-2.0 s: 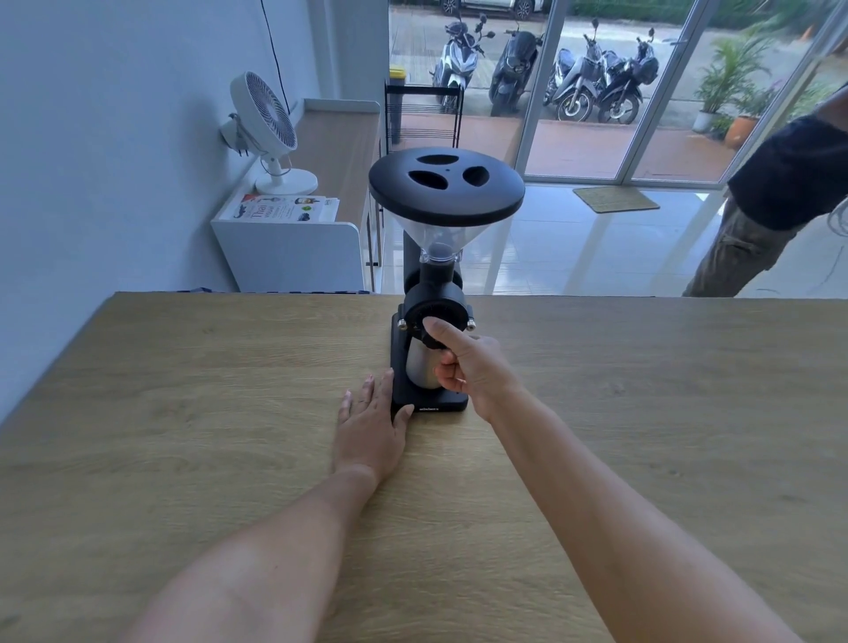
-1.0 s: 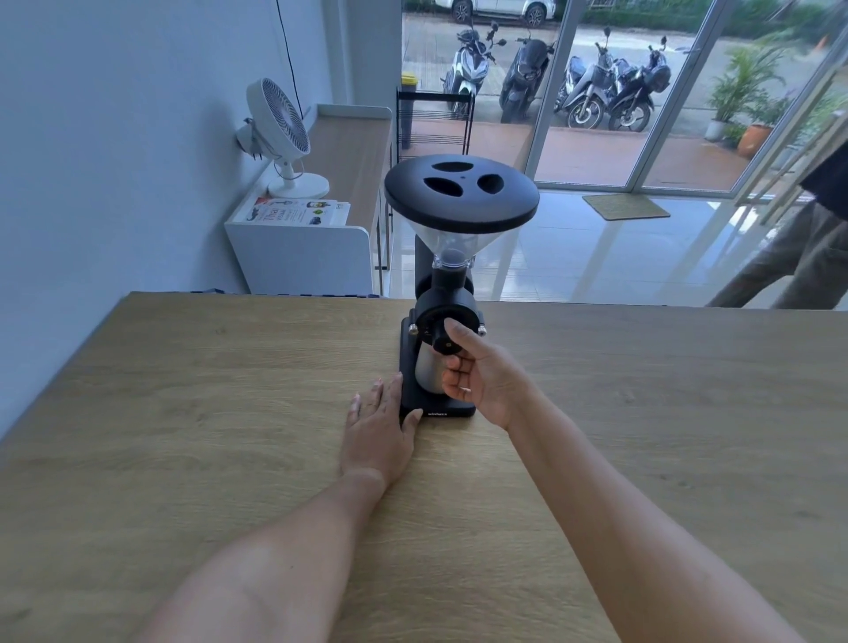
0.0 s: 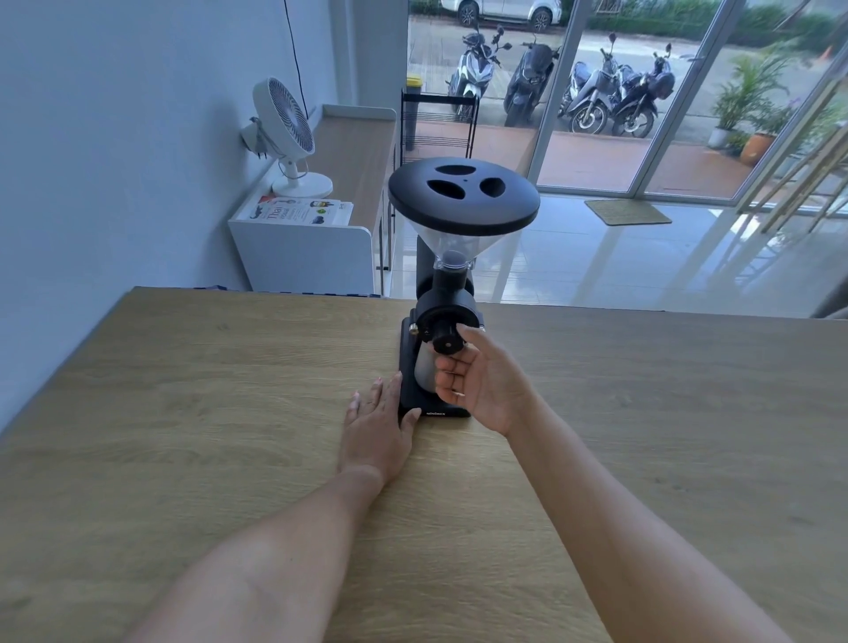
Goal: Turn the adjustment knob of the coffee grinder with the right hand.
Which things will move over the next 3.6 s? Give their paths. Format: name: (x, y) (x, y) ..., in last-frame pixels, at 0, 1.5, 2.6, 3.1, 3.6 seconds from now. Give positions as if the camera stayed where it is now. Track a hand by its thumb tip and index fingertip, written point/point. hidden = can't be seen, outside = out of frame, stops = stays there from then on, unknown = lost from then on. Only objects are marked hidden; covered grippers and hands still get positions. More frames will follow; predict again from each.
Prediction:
left hand: (413, 404)/(394, 370) (411, 404)/(393, 369) (411, 406)/(393, 370) (414, 411)/(391, 376) (405, 456)/(392, 420)
right hand: (452, 330)/(427, 349) (444, 325)/(449, 344) (440, 326)/(445, 349) (457, 328)/(448, 353) (472, 455)/(479, 448)

